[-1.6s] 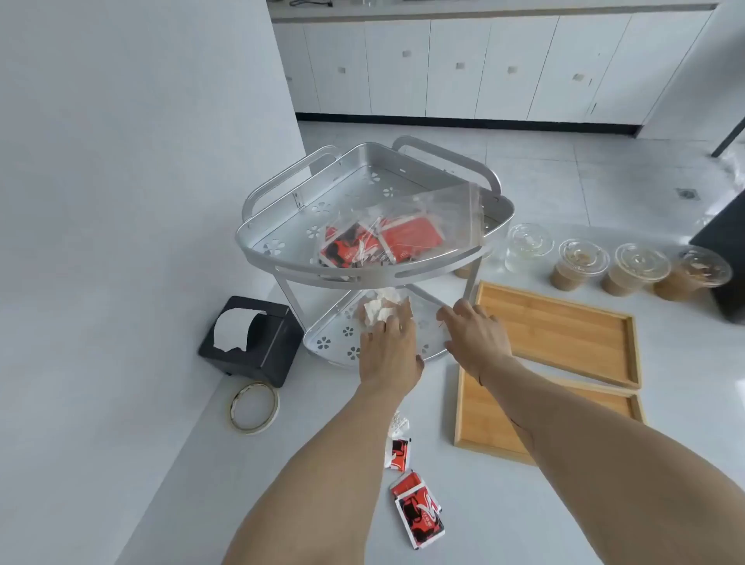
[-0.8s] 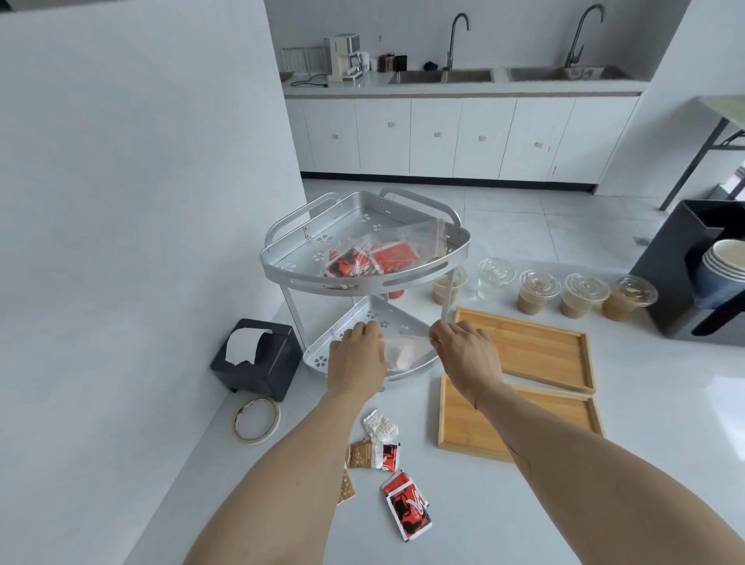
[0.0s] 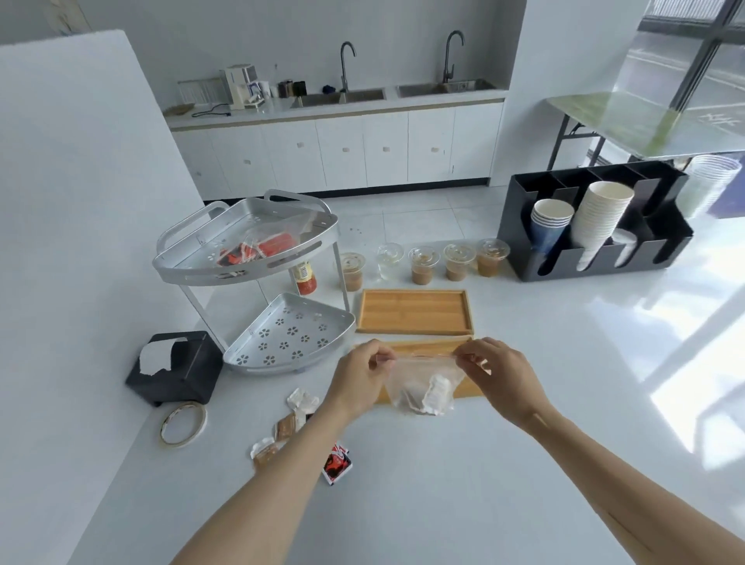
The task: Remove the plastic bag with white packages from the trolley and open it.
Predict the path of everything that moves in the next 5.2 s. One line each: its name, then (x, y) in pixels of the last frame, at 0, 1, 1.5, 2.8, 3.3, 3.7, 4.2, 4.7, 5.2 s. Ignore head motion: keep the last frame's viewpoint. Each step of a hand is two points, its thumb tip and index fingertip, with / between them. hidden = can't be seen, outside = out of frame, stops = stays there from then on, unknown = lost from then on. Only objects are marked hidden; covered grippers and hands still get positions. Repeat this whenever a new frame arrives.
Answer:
clear zip bag for white packets: (424, 382) (494, 459) (492, 457) (488, 452) (487, 451) (497, 446) (501, 467) (500, 446) (515, 455)
bunch of white and brown packets: (428, 395) (495, 467) hidden (485, 432) (485, 430) (492, 449) (503, 478) (503, 459) (512, 462)
left hand: (390, 361)/(395, 361) (486, 431)/(478, 446) (484, 448)/(489, 453) (498, 456)/(485, 454) (487, 456)/(487, 470) (491, 454)/(499, 471) (488, 448)/(484, 462) (447, 426)/(430, 442) (491, 429)/(482, 451)
right hand: (461, 360)/(453, 360) (503, 448)/(495, 448) (493, 458)/(490, 443) (494, 449)/(490, 464) (489, 447)/(489, 464) (489, 439)/(501, 458) (497, 440)/(515, 454) (542, 426)/(570, 427) (492, 387)/(516, 433)

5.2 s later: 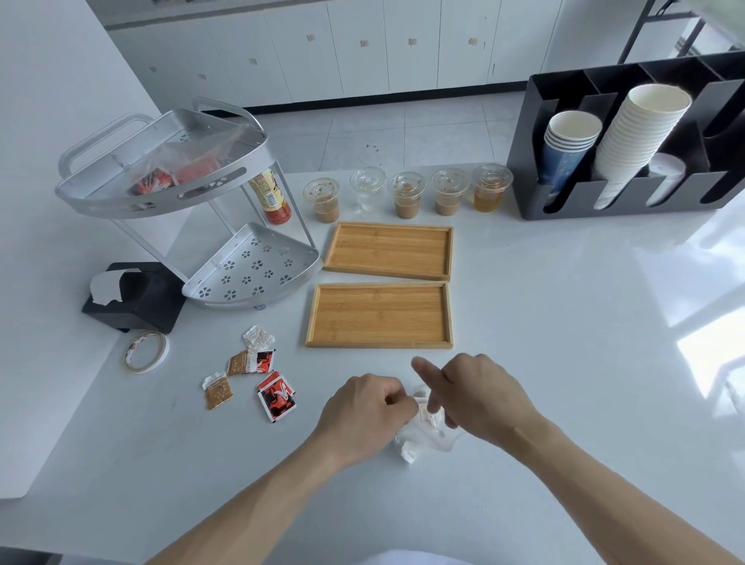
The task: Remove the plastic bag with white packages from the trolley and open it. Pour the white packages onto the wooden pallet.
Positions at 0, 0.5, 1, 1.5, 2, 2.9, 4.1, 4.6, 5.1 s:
clear zip bag for white packets: (426, 431) (427, 401) (435, 367) (393, 320) (346, 283) (353, 262) (245, 325) (113, 441) (98, 507)
bunch of white and brown packets: (421, 438) (431, 403) (438, 378) (379, 335) (327, 295) (380, 310) (383, 321) stops
left hand: (406, 401)/(393, 421) (385, 418)/(385, 419) (388, 383)/(393, 393) (330, 318)/(329, 329) (295, 247)/(294, 257) (349, 214)/(339, 226) (191, 291)/(200, 302) (79, 405)/(99, 412) (87, 474)/(86, 462)
right hand: (415, 356)/(439, 405) (432, 361)/(448, 380) (445, 329)/(455, 344) (437, 285)/(442, 296) (398, 292)/(397, 297) (398, 291)/(398, 295) (324, 292)/(340, 301) (198, 385)/(202, 372) (191, 457)/(195, 443)

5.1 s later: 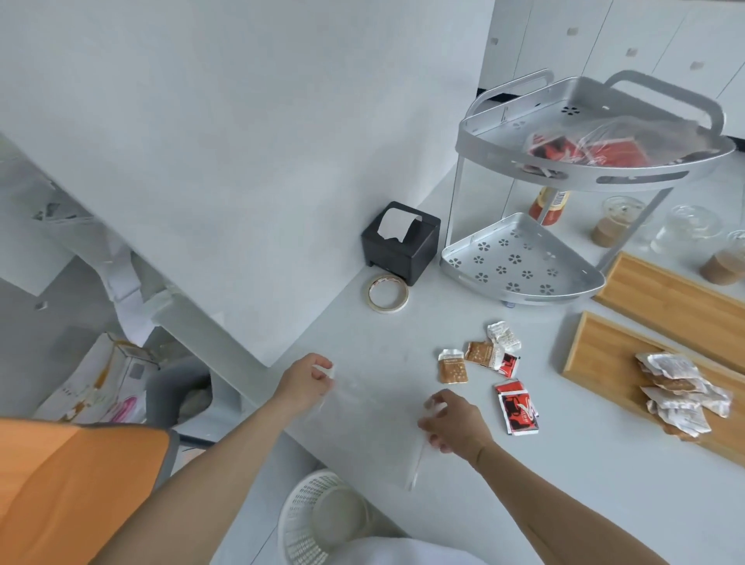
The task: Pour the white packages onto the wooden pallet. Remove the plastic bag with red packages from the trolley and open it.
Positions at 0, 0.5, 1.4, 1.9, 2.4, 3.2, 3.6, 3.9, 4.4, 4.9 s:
clear zip bag for red packets: (617, 143) (617, 143) (617, 143) (651, 145) (657, 147) outside outside outside outside (723, 540)
bunch of red packets: (588, 151) (588, 151) (588, 151) (619, 153) (662, 164) outside outside outside outside (737, 527)
left hand: (330, 383)/(330, 371) (333, 383)/(332, 371) (446, 239)/(447, 228) (640, 164)/(639, 113) (653, 118)/(632, 136) outside outside outside outside/(744, 482) (744, 536)/outside
right hand: (427, 423)/(429, 411) (421, 418)/(441, 402) (634, 248)/(648, 251) (710, 148)/(720, 121) (703, 135)/(700, 125) outside outside outside outside outside

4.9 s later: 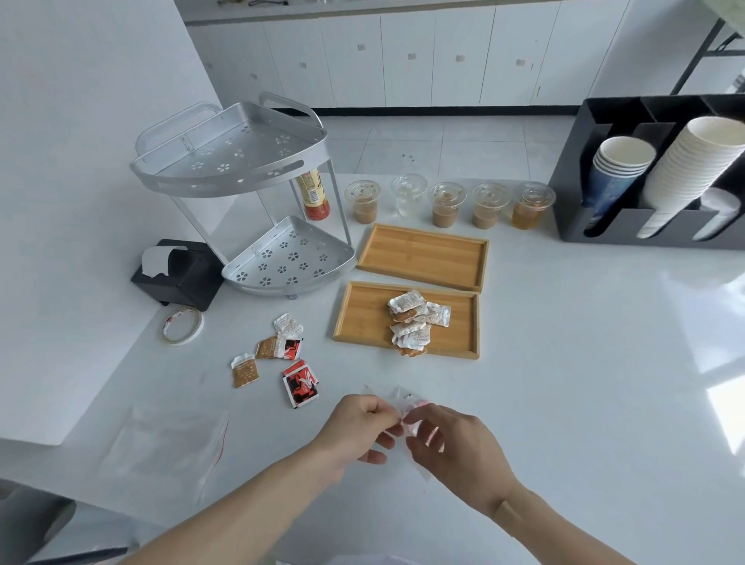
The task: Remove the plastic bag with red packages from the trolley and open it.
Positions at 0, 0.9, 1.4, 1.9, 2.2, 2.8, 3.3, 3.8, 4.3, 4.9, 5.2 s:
clear zip bag for red packets: (407, 419) (405, 434) (405, 437) (404, 434) (402, 435) (402, 433) (402, 431) (422, 439) (416, 409) (452, 424) (447, 402)
bunch of red packets: (410, 405) (408, 401) (406, 400) (407, 400) (405, 400) (405, 399) (407, 397) (431, 444) (413, 403) (431, 404) (440, 405)
left hand: (397, 410)/(403, 421) (406, 446)/(397, 434) (406, 448)/(395, 437) (402, 435)/(395, 436) (398, 440)/(397, 440) (395, 422)/(396, 432) (394, 422)/(398, 432) (398, 414)/(394, 430) (377, 382)/(357, 396) (453, 410)/(440, 432) (396, 406)/(396, 398)
right hand: (412, 438)/(405, 428) (399, 422)/(402, 431) (399, 427)/(400, 435) (393, 427)/(400, 438) (396, 428)/(401, 442) (394, 428)/(397, 434) (395, 433)/(398, 431) (413, 417)/(418, 432) (478, 388)/(500, 397) (445, 364)/(466, 378) (442, 359)/(452, 371)

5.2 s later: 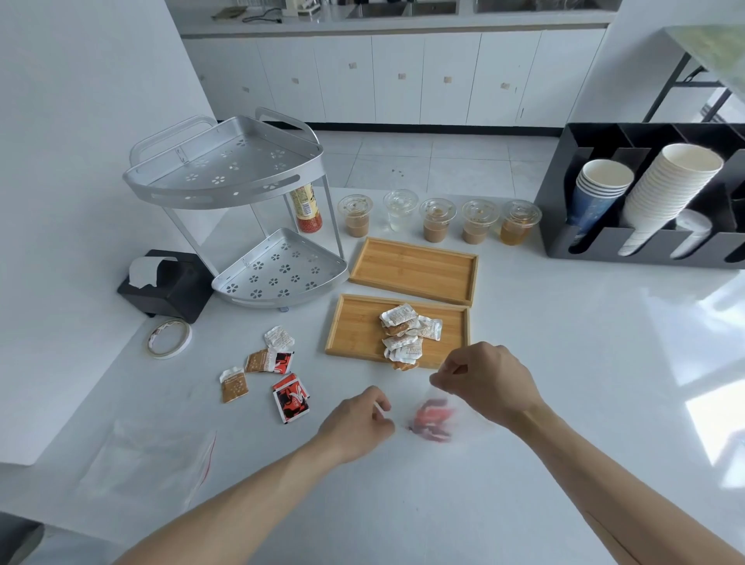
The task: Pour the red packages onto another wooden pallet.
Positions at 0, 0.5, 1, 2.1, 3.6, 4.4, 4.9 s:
clear zip bag for white packets: (145, 474) (145, 474) (145, 474) (399, 232) hidden hidden hidden
clear zip bag for red packets: (440, 416) (450, 358) (439, 299) (399, 218) (400, 189) (393, 186) (363, 284)
bunch of red packets: (433, 419) (443, 370) (408, 335) (369, 245) (420, 266) (409, 269) (409, 269)
left hand: (390, 420)/(389, 412) (414, 383)/(411, 383) (379, 322)/(379, 323) (361, 198)/(374, 201) (377, 166)/(389, 172) (355, 167)/(370, 172) (301, 263)/(306, 262)
right hand: (436, 373)/(446, 385) (462, 322)/(463, 331) (476, 281)/(482, 283) (439, 253)/(438, 254) (438, 240)/(436, 241) (440, 222)/(443, 228) (412, 270)/(422, 276)

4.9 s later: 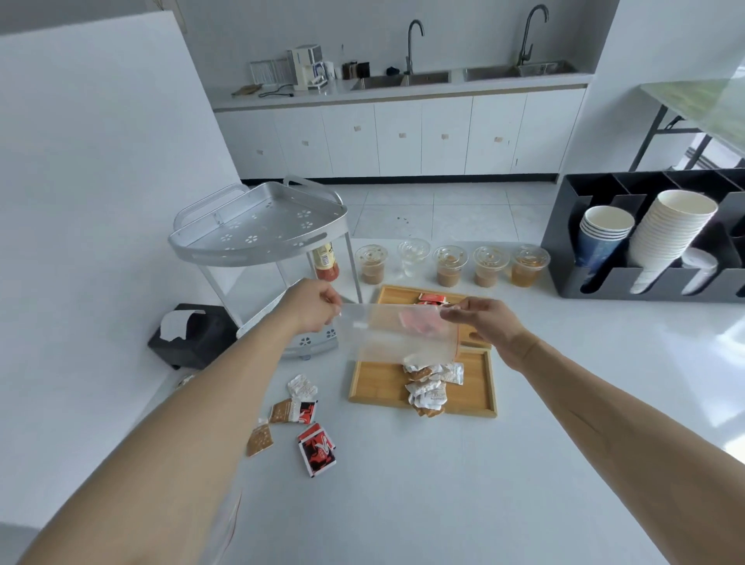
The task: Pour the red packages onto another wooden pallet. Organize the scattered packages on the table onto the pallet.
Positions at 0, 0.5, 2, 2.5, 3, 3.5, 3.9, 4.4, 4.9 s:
clear zip bag for red packets: (398, 333) (230, 435) (138, 437) (150, 423) stops
red and black packet: (318, 452) (318, 452) (318, 452) (318, 452) (314, 455) (339, 454) (353, 458) (360, 457) (360, 457)
red packet: (310, 432) (310, 432) (310, 432) (310, 432) (310, 432) (321, 447) (326, 462) (306, 421) (311, 430)
left hand: (330, 314)/(335, 312) (207, 397)/(210, 392) (132, 448)/(120, 452) (202, 403)/(203, 397) (298, 413)/(310, 406) (312, 433)/(321, 422) (315, 448)/(324, 434) (297, 413)/(299, 406) (296, 418)/(308, 411)
right hand: (436, 317)/(446, 322) (312, 392)/(316, 382) (235, 410)/(243, 398) (315, 403)/(321, 396) (307, 448)/(331, 438) (329, 462)/(344, 449) (347, 464)/(355, 450) (356, 462)/(366, 449) (356, 463)/(365, 449)

